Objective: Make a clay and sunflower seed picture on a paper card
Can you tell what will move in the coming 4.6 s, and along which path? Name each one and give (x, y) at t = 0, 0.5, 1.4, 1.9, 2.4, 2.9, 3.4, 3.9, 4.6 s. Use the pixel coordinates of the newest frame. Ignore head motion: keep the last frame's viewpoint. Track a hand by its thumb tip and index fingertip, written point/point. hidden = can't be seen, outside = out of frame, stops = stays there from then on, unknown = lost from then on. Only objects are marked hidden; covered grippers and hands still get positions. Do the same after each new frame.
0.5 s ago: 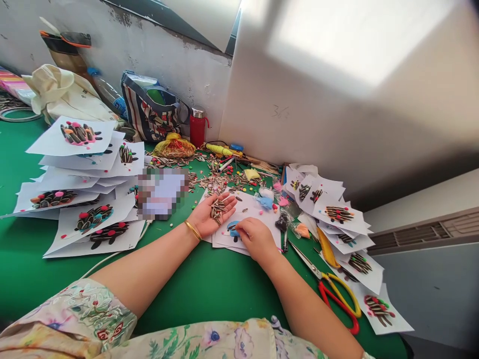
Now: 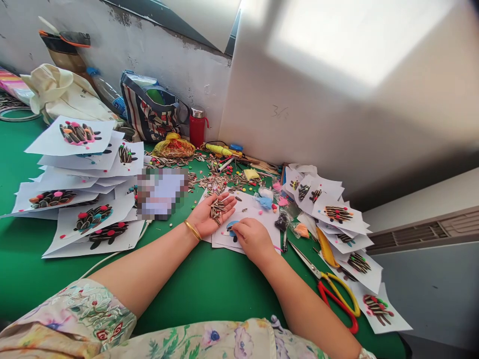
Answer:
striped sunflower seed: hidden hidden (231, 211) (234, 230) (232, 231) (232, 230) hidden hidden (231, 232)
striped sunflower seed: hidden hidden hidden hidden hidden hidden hidden (222, 205) (234, 209)
right hand: (236, 229)/(231, 230) (237, 230)/(233, 230) (239, 213)/(234, 212) (240, 232)/(236, 234) (238, 233)/(234, 236) (237, 233)/(235, 235) (226, 213)/(223, 214) (228, 213)/(223, 213) (240, 212)/(232, 209)

